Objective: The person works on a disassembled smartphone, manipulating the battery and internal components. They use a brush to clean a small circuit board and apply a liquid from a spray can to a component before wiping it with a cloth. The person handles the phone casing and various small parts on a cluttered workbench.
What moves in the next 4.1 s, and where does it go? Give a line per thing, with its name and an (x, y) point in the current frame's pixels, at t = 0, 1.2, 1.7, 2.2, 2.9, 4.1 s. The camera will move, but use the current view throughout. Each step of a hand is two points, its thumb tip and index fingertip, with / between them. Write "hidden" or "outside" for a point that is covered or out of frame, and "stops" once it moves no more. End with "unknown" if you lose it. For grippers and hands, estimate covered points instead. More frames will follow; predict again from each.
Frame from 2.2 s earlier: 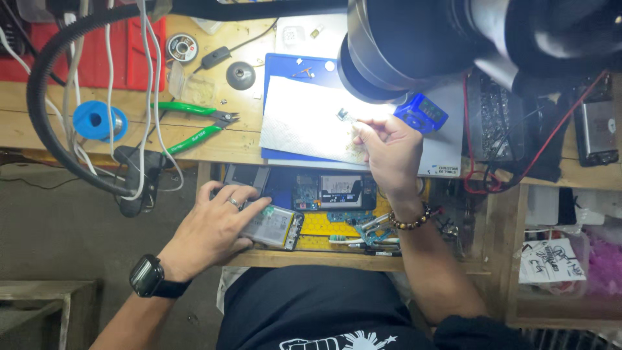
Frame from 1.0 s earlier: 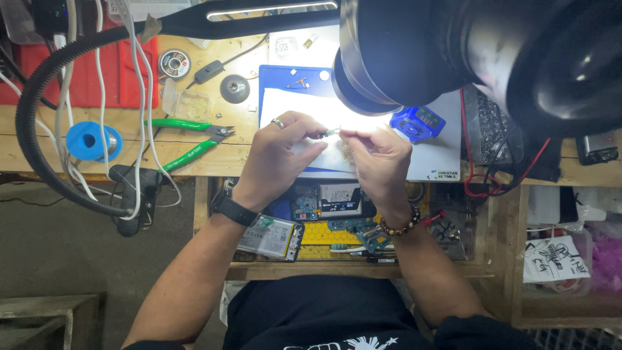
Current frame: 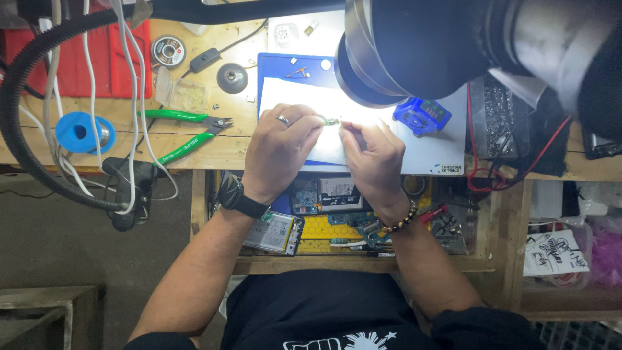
curved metal tweezers: hidden hidden hidden hidden (406, 226) (367, 138)
right hand: (342, 130)/(346, 123) (345, 143)/(348, 133) (355, 167)/(361, 161) (438, 213)/(441, 206) (398, 220)/(398, 214) (364, 142)/(372, 141)

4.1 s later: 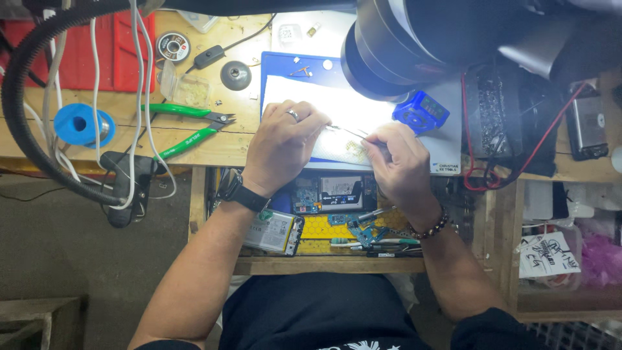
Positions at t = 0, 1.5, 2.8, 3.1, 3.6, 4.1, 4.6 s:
small circuit board: (329, 126) (333, 136) (325, 129) (330, 131) (326, 131) (317, 139) (319, 136)
curved metal tweezers: (367, 138) (412, 174) (374, 175) (370, 142) (368, 140) (351, 148) (351, 146)
left hand: (320, 129)/(326, 122) (323, 138)/(321, 137) (322, 169)/(314, 171) (323, 136)/(316, 132) (312, 136)/(319, 131) (303, 144)/(314, 135) (312, 139)/(315, 132)
right hand: (364, 142)/(372, 140) (411, 176)/(416, 171) (369, 177)/(377, 173) (369, 148)/(376, 140) (363, 144)/(373, 136) (350, 152)/(355, 148) (350, 150)/(355, 146)

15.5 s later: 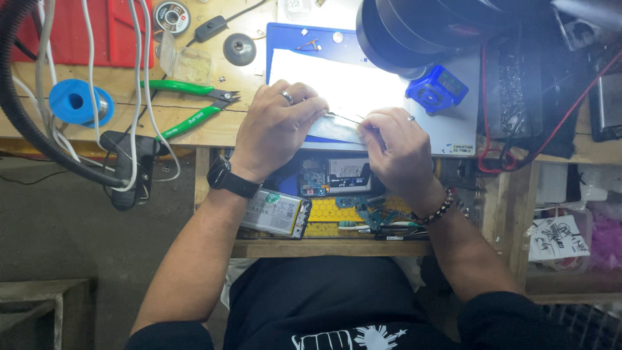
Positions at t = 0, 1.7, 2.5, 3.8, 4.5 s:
small circuit board: (328, 114) (339, 109) (339, 103) (342, 107) (338, 109)
green and white toothbrush: (373, 227) (426, 209) hidden hidden (614, 104)
left hand: (320, 114)/(325, 110) (328, 108)/(329, 107) stops
right hand: (362, 129)/(367, 126) (444, 207)/(439, 195) outside outside (568, 104)/(569, 103)

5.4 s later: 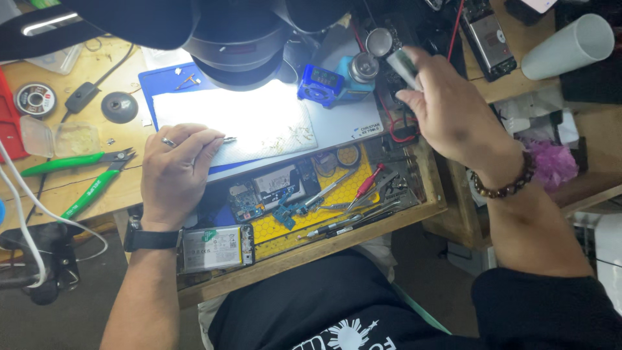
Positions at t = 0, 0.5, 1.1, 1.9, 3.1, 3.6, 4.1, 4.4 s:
green and white toothbrush: (416, 82) (401, 68) (394, 78) (380, 86) (255, 152) (254, 149) (258, 150) (255, 155)
left hand: (219, 142)/(219, 137) (219, 144)/(220, 138) (218, 144)/(219, 138) (214, 146)/(212, 142) (223, 151)/(218, 150) stops
right hand: (403, 96)/(411, 60) (407, 76)/(402, 62) (405, 90)/(389, 76) (380, 97)/(374, 83) (269, 168)/(244, 147) (264, 166)/(243, 145) (271, 161)/(251, 140) (271, 166)/(248, 145)

